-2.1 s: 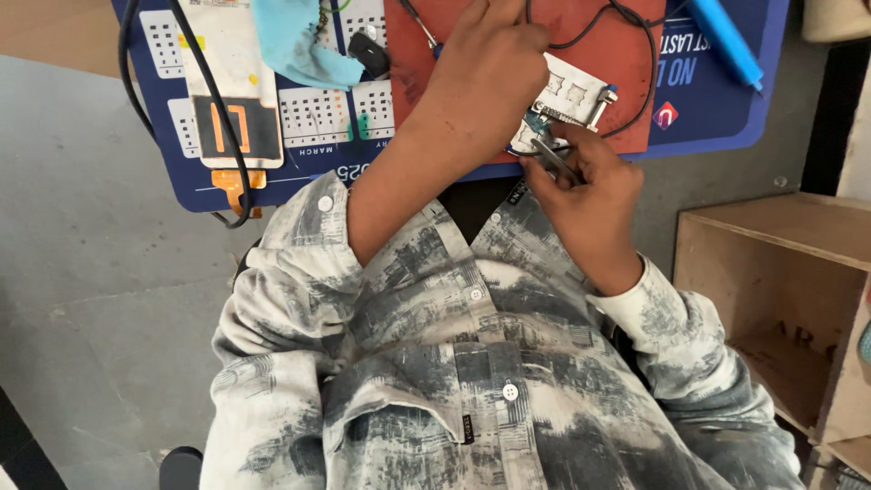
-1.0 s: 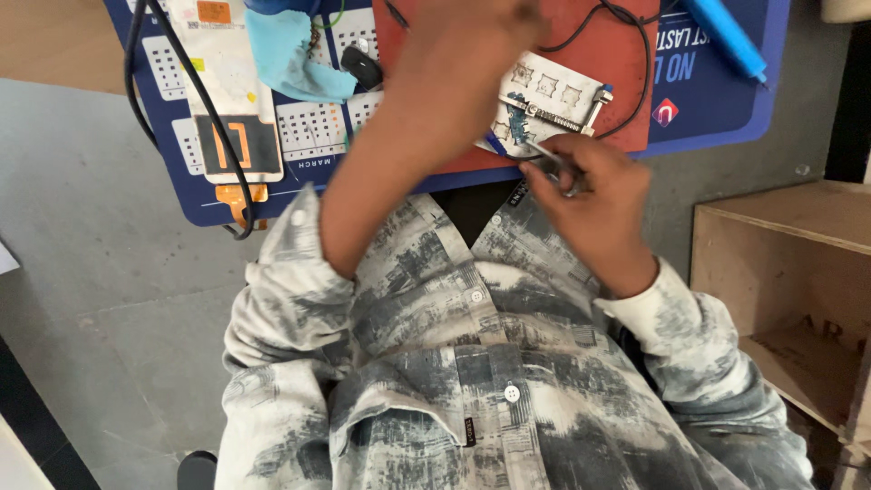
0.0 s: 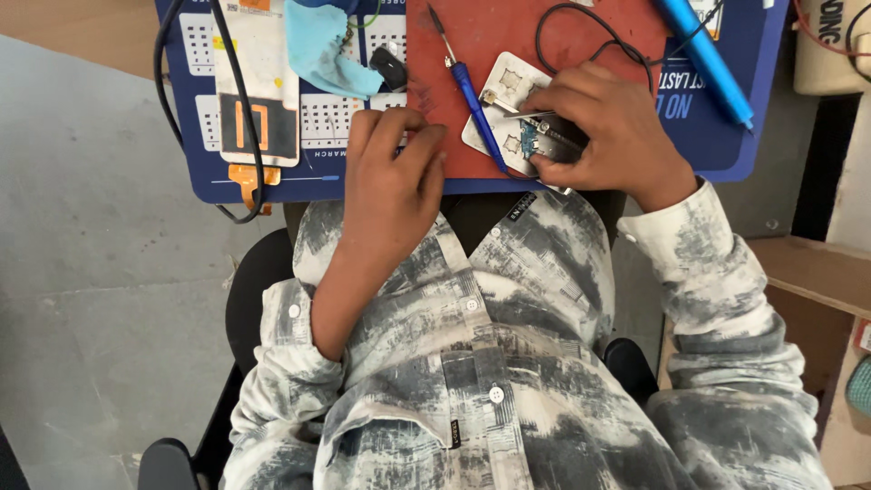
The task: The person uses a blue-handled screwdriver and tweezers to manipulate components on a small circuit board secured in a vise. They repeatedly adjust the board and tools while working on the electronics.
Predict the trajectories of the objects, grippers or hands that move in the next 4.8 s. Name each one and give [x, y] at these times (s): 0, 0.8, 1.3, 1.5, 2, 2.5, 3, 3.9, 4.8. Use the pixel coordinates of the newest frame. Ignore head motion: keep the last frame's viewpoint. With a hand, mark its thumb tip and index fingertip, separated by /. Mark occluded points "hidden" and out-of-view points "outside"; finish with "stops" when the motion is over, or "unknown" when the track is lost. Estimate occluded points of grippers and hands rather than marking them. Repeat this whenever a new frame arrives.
metal tweezers: [544, 121] [550, 110] [550, 109] [549, 110] [550, 107] [544, 131] [544, 136] [544, 138] [534, 136]
small blue-green circuit board: [528, 137] [513, 135] [519, 127] [521, 128] [529, 120] [536, 112] stops
left hand: [437, 155]/[443, 130] [482, 163]/[497, 125] [517, 166]/[510, 134] [514, 164]/[510, 135] [511, 163]/[510, 127] [501, 158]/[509, 132] [501, 165]/[507, 136] [495, 170]/[511, 133] [496, 171]/[509, 139]
right hand: [540, 157]/[530, 111] [539, 154]/[534, 100] [541, 141]/[539, 101] [542, 138]/[536, 101] [547, 138]/[542, 100] [547, 133]/[559, 120] [548, 137]/[556, 130] [548, 136]/[550, 130] [532, 133]/[544, 123]

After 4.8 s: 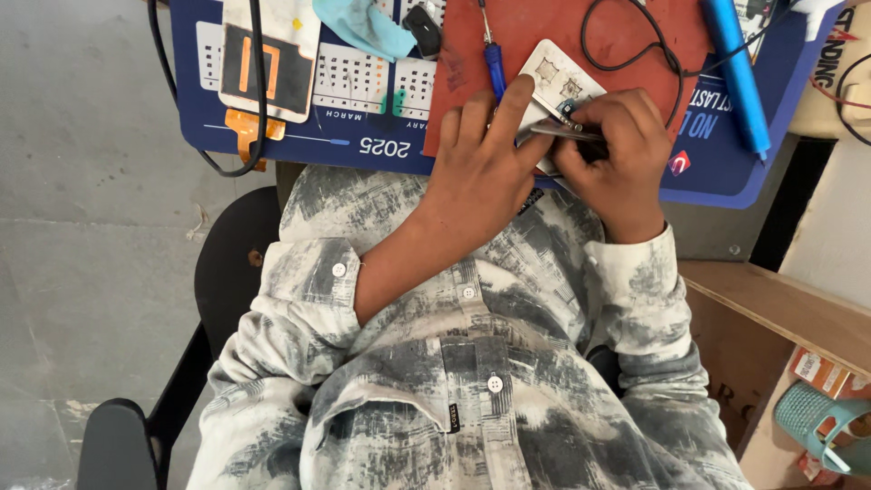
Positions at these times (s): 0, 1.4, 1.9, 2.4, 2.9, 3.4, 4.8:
metal tweezers: [569, 133] [570, 138] [570, 138] [579, 149] [576, 158] stops
white metal circuit board vise: [557, 103] [551, 106] [555, 105] [555, 108] [558, 107] [560, 106] [575, 123]
blue-handled screwdriver: [494, 64] [494, 64] [494, 64] [494, 64] [494, 64] [494, 64] [468, 71]
left hand: [523, 164]/[545, 132] [529, 159]/[551, 129] [528, 155]/[556, 126] [525, 154]/[542, 128] [524, 155]/[542, 136] [525, 160]/[545, 138] [550, 134]/[559, 121]

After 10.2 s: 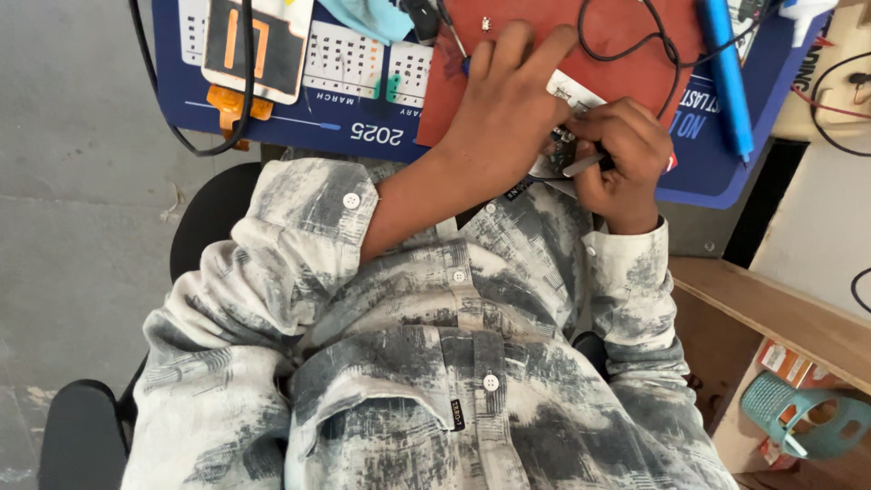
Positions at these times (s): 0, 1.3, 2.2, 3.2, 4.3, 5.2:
metal tweezers: [587, 163] [585, 157] [577, 146] [585, 146] [582, 149] [579, 151]
left hand: [547, 139]/[555, 119] [545, 120]/[567, 115] [532, 136]/[550, 115] [535, 137]/[549, 122] stops

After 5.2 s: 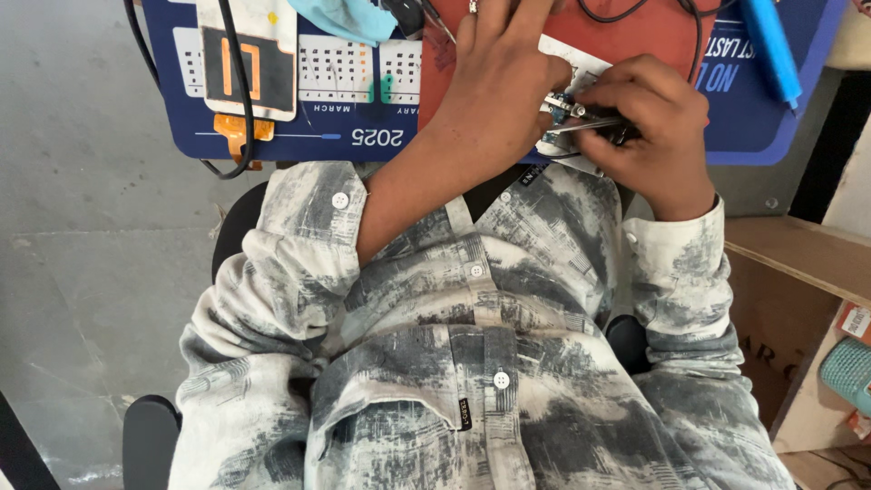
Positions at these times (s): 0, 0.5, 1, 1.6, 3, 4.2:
metal tweezers: [588, 125] [589, 124] [572, 141] [571, 147] [572, 143] [583, 127]
left hand: [544, 118]/[554, 93] [541, 112]/[552, 92] [544, 117]/[551, 98] [542, 116]/[554, 95] [546, 124]/[568, 102] [556, 109]/[577, 91]
right hand: [583, 121]/[588, 99] [579, 122]/[591, 106] [579, 120]/[587, 109] [572, 117]/[586, 110] [562, 129]/[587, 115] [600, 129]/[600, 113]

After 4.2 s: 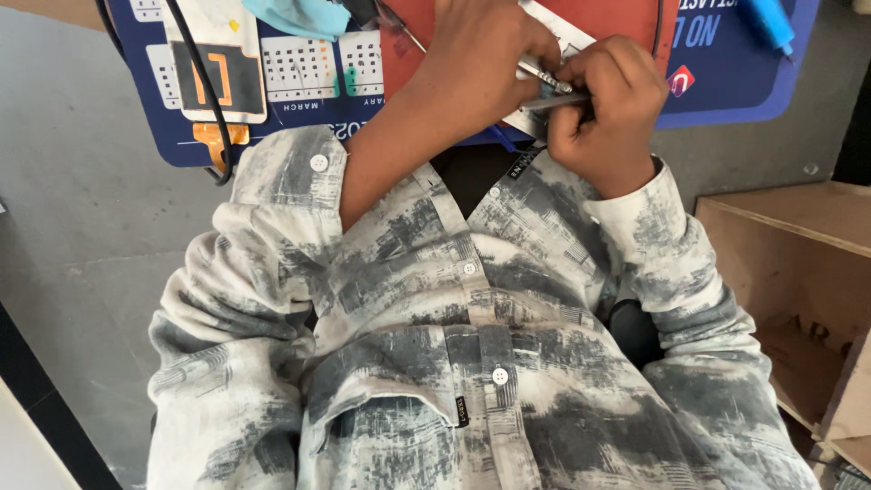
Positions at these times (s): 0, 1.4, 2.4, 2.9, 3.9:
small blue-green circuit board: [544, 93] hidden [525, 84] [539, 81] hidden
left hand: [533, 85]/[551, 65] [501, 100]/[504, 91] [494, 102]/[495, 89] [502, 113]/[502, 98] [516, 116]/[515, 108]

